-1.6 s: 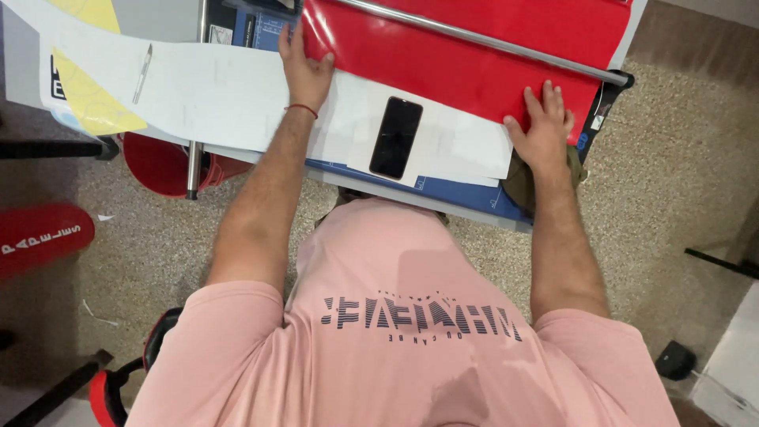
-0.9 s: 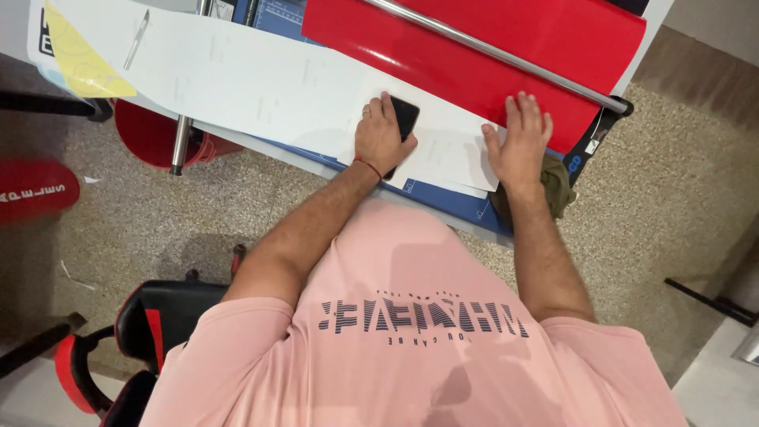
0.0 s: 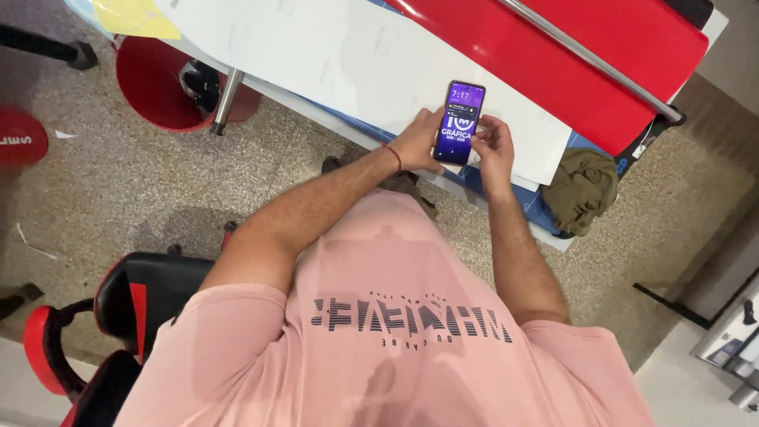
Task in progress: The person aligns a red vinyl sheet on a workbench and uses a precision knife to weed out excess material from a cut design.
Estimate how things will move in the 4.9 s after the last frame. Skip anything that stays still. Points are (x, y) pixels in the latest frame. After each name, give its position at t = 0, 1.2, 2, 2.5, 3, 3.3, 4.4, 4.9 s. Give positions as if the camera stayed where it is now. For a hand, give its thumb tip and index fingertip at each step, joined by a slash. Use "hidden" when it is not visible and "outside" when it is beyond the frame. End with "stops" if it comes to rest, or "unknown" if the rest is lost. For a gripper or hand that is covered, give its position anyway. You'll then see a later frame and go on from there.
black smartphone: (459, 123) (359, 138) hidden hidden hidden hidden hidden hidden
left hand: (444, 175)/(443, 103) (230, 248)/(231, 250) (89, 251)/(101, 251) outside outside outside outside outside
right hand: (471, 137)/(483, 115) (188, 127)/(172, 130) outside outside outside outside outside outside

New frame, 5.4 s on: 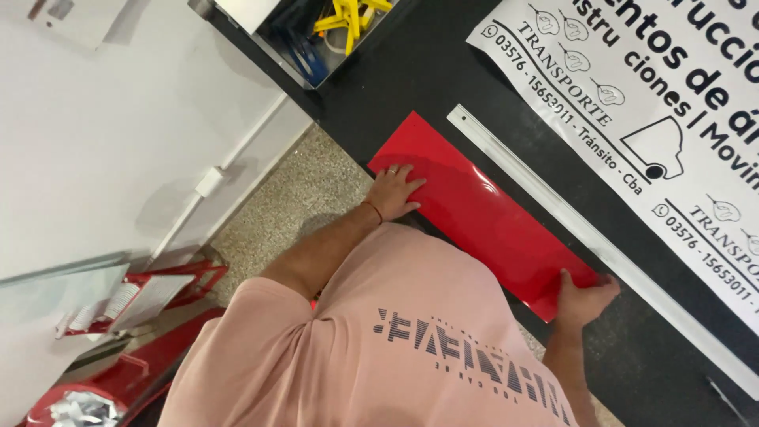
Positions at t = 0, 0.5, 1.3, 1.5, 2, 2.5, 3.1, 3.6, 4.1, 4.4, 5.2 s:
narrow red vinyl sheet: (480, 216) (481, 211) (529, 245) (527, 239) (528, 258) (530, 265) (530, 265) (530, 265) (530, 265) (530, 265) (509, 250)
silver precision knife: hidden hidden hidden hidden hidden hidden outside outside outside outside (648, 338)
left hand: (420, 205)/(424, 180) (398, 189)/(412, 173) (435, 208)/(463, 195) (460, 227)/(485, 210) (529, 290)/(559, 282) (551, 336)/(583, 335) (527, 413)/(545, 406) (481, 370)/(491, 361) (466, 335)/(474, 326) (512, 339)/(520, 330) (570, 325)/(604, 306)
right hand: (563, 272)/(610, 276) (484, 236)/(516, 229) outside outside outside outside outside outside outside outside (638, 323)/(642, 329)

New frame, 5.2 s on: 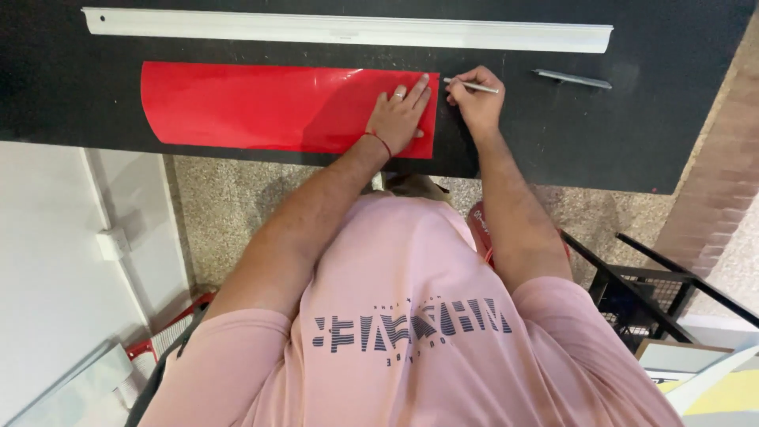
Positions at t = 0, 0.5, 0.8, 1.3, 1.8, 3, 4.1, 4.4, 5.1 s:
left hand: (419, 132)/(428, 86) (417, 135)/(430, 84) (416, 135)/(430, 84) (415, 135)/(432, 81) (418, 137)/(432, 80) (417, 137)/(432, 80) (418, 136)/(432, 79) (427, 93)/(429, 65) (425, 90)/(434, 79)
right hand: (453, 78)/(458, 81) (452, 74)/(462, 85) (452, 75)/(461, 86) (451, 76)/(460, 88) (449, 77)/(456, 89) (450, 79)/(455, 89) (451, 77)/(459, 89) (466, 76)/(468, 80) (435, 95)/(449, 91)

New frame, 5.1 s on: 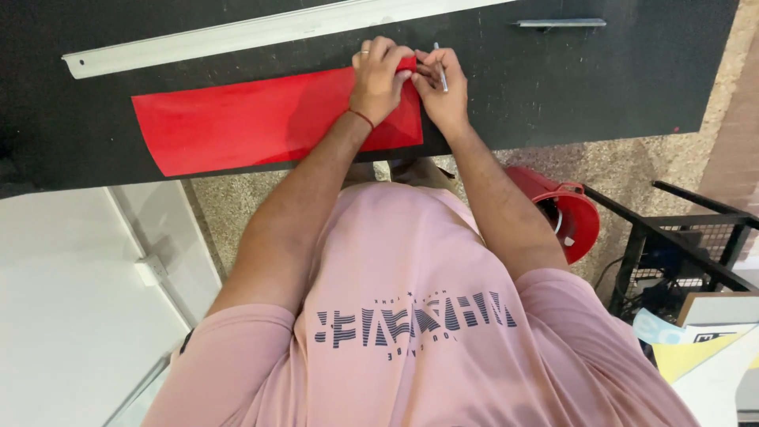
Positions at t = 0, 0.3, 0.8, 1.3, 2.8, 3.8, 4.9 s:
narrow red vinyl sheet: (279, 119) (278, 117) (280, 117) (282, 117) (282, 114) (282, 108) (261, 106)
silver precision knife: (440, 66) (444, 69) (446, 73) (447, 77) (447, 79) (451, 75) (444, 118)
left hand: (404, 69)/(411, 56) (407, 62)/(411, 53) (406, 63)/(413, 60) (406, 68)/(415, 63) (409, 74)/(416, 63) (408, 135)/(411, 124) (411, 124)/(411, 124)
right hand: (413, 73)/(426, 65) (414, 70)/(427, 68) (416, 74)/(430, 71) (419, 75)/(430, 74) (421, 75)/(432, 76) (426, 76)/(437, 76) (409, 139)/(428, 114)

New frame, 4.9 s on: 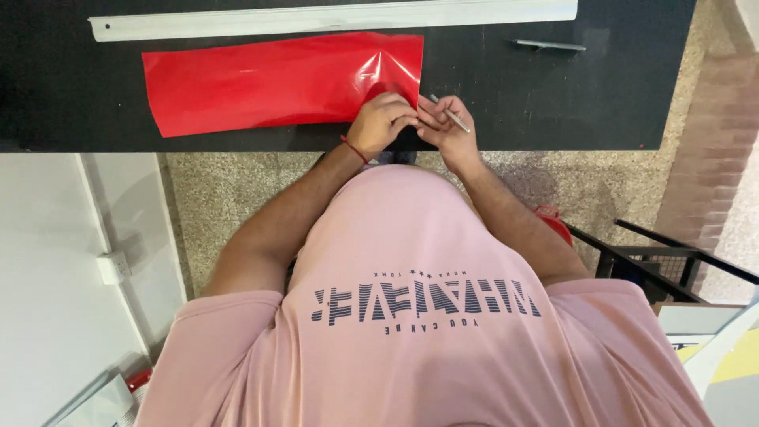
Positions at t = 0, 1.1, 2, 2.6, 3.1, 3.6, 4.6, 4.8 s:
narrow red vinyl sheet: (285, 84) (285, 91) (286, 95) stops
left hand: (419, 118)/(418, 118) (416, 131)/(418, 127) stops

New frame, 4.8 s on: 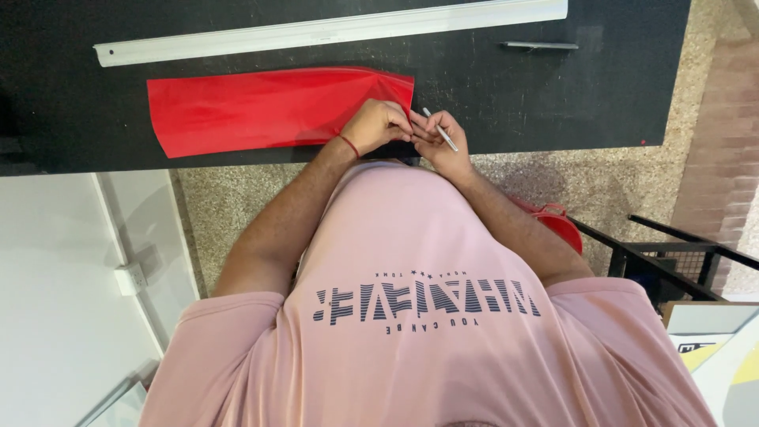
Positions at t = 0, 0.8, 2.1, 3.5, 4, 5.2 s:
narrow red vinyl sheet: (280, 110) (282, 109) (218, 66) (292, 150) (280, 160) (297, 155)
silver precision knife: (441, 129) (443, 126) (460, 89) (452, 122) (445, 123) (451, 142)
left hand: (413, 139)/(415, 134) (414, 134)/(415, 132) (121, 46)/(142, 38) (398, 113)/(410, 93) (403, 115)/(411, 109) (414, 143)/(419, 128)
right hand: (413, 145)/(425, 127) (411, 139)/(429, 123) (440, 117)/(452, 97) (421, 107)/(414, 98) (422, 109)/(412, 103) (424, 124)/(418, 118)

